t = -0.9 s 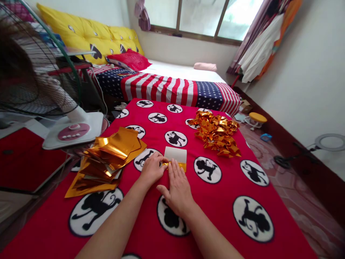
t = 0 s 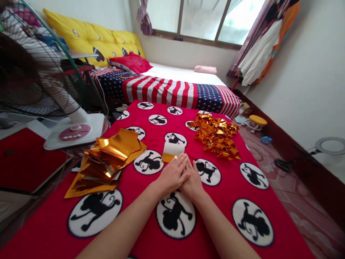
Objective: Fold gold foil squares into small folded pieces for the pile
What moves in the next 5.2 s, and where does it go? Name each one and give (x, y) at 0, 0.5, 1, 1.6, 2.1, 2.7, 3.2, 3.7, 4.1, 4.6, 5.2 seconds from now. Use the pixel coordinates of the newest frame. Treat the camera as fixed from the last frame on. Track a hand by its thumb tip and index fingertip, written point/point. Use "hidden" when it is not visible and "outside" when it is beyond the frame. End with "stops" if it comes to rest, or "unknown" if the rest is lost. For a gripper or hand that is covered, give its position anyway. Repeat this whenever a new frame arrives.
gold foil sheet with white backing: (173, 153) (174, 153) (173, 153) (173, 153) (174, 154) (171, 158) (174, 154) (183, 161) (179, 166) (177, 168) (177, 170)
left hand: (189, 173)/(189, 158) (172, 168)/(169, 155) (169, 168)/(169, 156) (180, 169)/(176, 156) (154, 154)/(156, 147) (154, 161)/(162, 155) (157, 160)/(164, 153) (173, 165)/(173, 162) (173, 164)/(171, 159) (173, 167)/(175, 159) (174, 167)/(176, 163)
right hand: (177, 174)/(178, 158) (176, 169)/(180, 156) (170, 170)/(178, 156) (177, 170)/(181, 157) (182, 167)/(188, 153) (184, 169)/(180, 169) (187, 164)/(186, 163) (197, 161)/(196, 160) (190, 163)/(193, 157) (183, 168)/(184, 162) (182, 168)/(182, 162)

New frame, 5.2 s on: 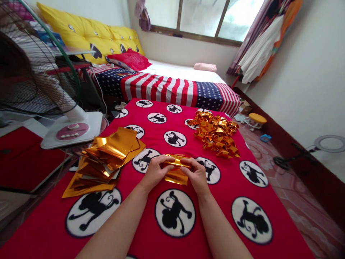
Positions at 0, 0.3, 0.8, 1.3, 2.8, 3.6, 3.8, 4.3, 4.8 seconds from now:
right hand: (181, 167)/(181, 161) (181, 166)/(181, 163) (183, 165)/(182, 164) (184, 164)/(184, 165) (182, 165)/(184, 165) (185, 164)/(188, 158) stops

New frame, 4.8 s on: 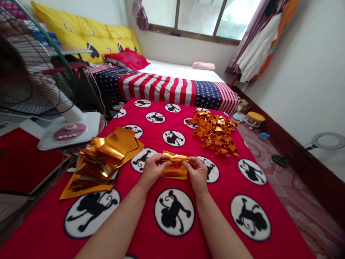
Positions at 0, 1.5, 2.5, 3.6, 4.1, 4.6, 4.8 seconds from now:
left hand: (171, 162)/(170, 159) (170, 163)/(171, 161) (170, 162)/(169, 158) (169, 162)/(169, 159) (170, 162)/(169, 165) (169, 166)/(174, 168) (168, 165)/(174, 166)
right hand: (184, 162)/(187, 160) (187, 161)/(193, 155) stops

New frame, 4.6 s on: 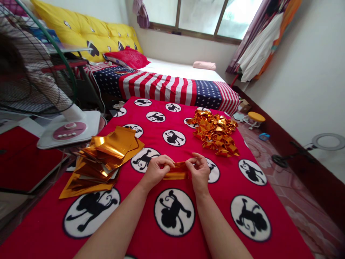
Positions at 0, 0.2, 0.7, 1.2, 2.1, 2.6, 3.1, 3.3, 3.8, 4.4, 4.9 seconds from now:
left hand: (170, 166)/(174, 168) (168, 165)/(174, 166) (176, 163)/(171, 165) (175, 164)/(176, 164) (175, 164)/(176, 165) (175, 165)/(177, 166) (175, 164)/(177, 165) (175, 164)/(176, 164) (172, 159)/(172, 159) stops
right hand: (188, 161)/(193, 155) (186, 161)/(192, 155) (184, 162)/(190, 155) (183, 163)/(187, 157) (182, 162)/(181, 158) (182, 163)/(182, 165) (183, 163)/(182, 165) (184, 162)/(182, 164) (187, 160)/(186, 162) stops

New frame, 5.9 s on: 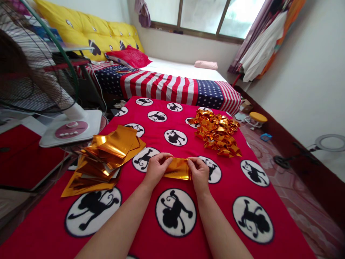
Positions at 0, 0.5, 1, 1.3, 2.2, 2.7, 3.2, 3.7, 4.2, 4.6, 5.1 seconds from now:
left hand: (172, 159)/(172, 157) (172, 159)/(173, 158) (172, 159)/(173, 158) (172, 159)/(173, 158) (175, 161)/(174, 161) (176, 164)/(176, 164) (177, 164)/(176, 165) (176, 165)/(176, 163) (176, 163)/(175, 165) stops
right hand: (188, 159)/(187, 160) (188, 159)/(187, 160) (188, 159)/(187, 160) (188, 159)/(187, 160) (187, 162)/(187, 160) (183, 164)/(184, 160) (183, 164)/(183, 168) (180, 166)/(180, 170) (182, 164)/(182, 169) (183, 164)/(182, 168) (185, 164)/(184, 167)

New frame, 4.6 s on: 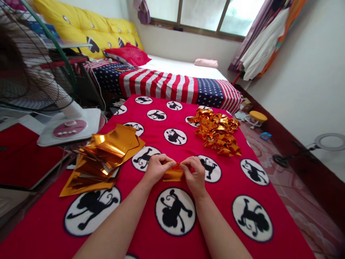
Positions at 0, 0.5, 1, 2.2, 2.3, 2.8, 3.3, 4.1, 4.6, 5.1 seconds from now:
gold foil sheet with white backing: (174, 173) (174, 170) (175, 170) (176, 169) (176, 169) (174, 168) (173, 168) (173, 164) (178, 157) (180, 156)
left hand: (176, 163)/(175, 164) (175, 161)/(173, 162) (174, 161)/(172, 161) (175, 160)/(174, 160) (175, 160)/(174, 160) (173, 158)/(171, 158) (172, 157)/(170, 157) (166, 151)/(167, 148) (162, 148)/(167, 152) (170, 155)/(168, 150)
right hand: (182, 164)/(182, 167) (184, 163)/(184, 166) (185, 162)/(185, 166) (183, 162)/(181, 162) (184, 162)/(181, 161) (185, 162)/(183, 159) (186, 160)/(189, 157) (188, 160)/(189, 153) (190, 159)/(188, 160) (190, 159)/(191, 157)

